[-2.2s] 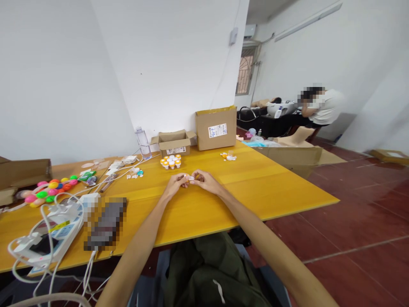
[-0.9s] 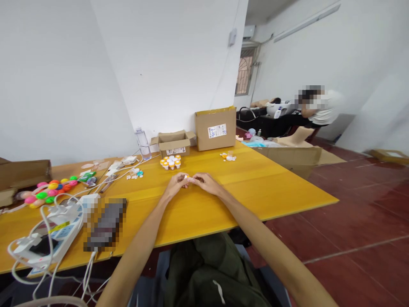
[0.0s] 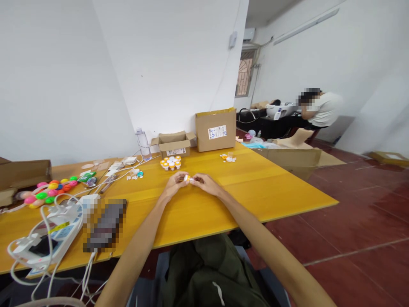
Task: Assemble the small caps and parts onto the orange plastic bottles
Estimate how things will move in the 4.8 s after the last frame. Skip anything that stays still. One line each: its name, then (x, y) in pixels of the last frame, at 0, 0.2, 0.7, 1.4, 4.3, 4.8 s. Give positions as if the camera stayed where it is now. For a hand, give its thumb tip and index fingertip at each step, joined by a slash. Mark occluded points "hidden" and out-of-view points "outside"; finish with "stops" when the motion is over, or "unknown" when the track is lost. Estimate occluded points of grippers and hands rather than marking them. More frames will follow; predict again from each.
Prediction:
small white and orange plastic bottle: (187, 178) (188, 178) (194, 172) (184, 160) stops
left hand: (191, 182)/(188, 175) (191, 183)/(187, 174) (185, 180)/(183, 177) (173, 183)/(173, 182) (181, 186)/(181, 185) (185, 187)/(184, 185)
right hand: (188, 183)/(190, 184) (188, 187)/(188, 178) (192, 178)/(190, 172) (190, 178)/(188, 173) unknown

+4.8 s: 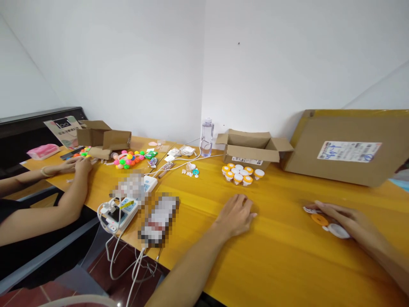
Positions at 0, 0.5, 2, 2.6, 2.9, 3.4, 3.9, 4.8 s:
orange round plastic part: hidden (289, 225) (262, 219) hidden hidden hidden hidden hidden
white round plastic cap: hidden (307, 238) (269, 232) (263, 223) (263, 223) (259, 220) (256, 217) (255, 214)
bunch of tiny white plastic parts: hidden (281, 215) (263, 211) (264, 211) (268, 212) (268, 214) (267, 215) (271, 222)
left hand: (253, 214)/(252, 209) (262, 220)/(260, 209) (264, 226)/(268, 202) (255, 219)/(268, 204) (254, 216)/(266, 207) (252, 215)/(261, 216) (246, 212)/(260, 212) (254, 218)/(253, 213)

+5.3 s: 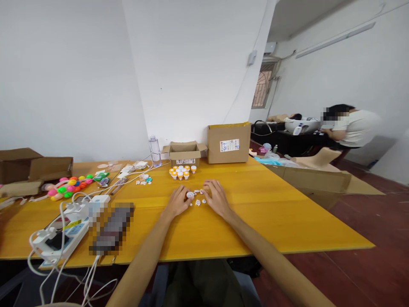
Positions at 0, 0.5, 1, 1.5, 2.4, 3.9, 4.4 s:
orange round plastic part: hidden hidden hidden hidden (189, 198) (197, 207) (196, 208)
left hand: (191, 197)/(192, 196) (185, 193)/(187, 193) (181, 191)/(185, 188) (183, 200)/(181, 198) (189, 202)/(189, 198) (197, 211)/(196, 207) (195, 211)/(196, 208)
right hand: (202, 190)/(200, 189) (198, 198)/(195, 197) (203, 192)/(198, 192) (204, 191)/(200, 192) (201, 206)/(198, 205) (206, 202)/(199, 202) (205, 202)/(198, 202)

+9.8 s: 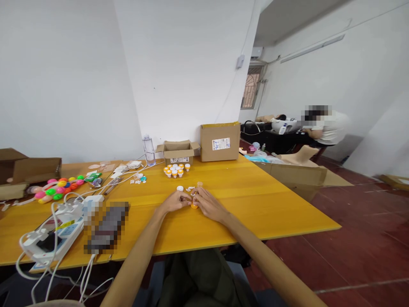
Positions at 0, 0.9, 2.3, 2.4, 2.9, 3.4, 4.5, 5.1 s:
left hand: (192, 204)/(193, 206) (186, 201)/(189, 201) (192, 204)/(193, 198) (195, 208)/(194, 198) (196, 209)/(197, 199) (193, 208)/(195, 194) (182, 198)/(190, 195) (180, 197)/(188, 194)
right hand: (195, 202)/(192, 205) (195, 202)/(192, 205) (196, 200)/(191, 203) (196, 200)/(192, 203) (194, 202)/(192, 205) (194, 201)/(191, 204) (205, 197)/(192, 194) (205, 197)/(193, 192)

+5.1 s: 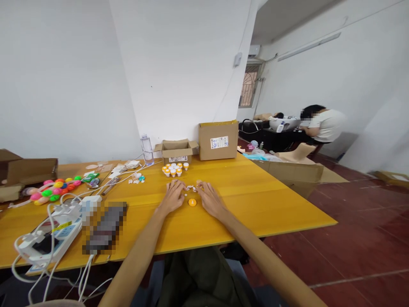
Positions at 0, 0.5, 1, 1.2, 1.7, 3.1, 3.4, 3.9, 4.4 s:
left hand: (179, 196)/(187, 193) (179, 196)/(186, 194) (181, 195)/(187, 194) (182, 196)/(187, 195) (183, 195)/(187, 197) (193, 205)/(194, 202) (193, 204)/(194, 202) (192, 202)/(192, 201) (190, 203)/(191, 200)

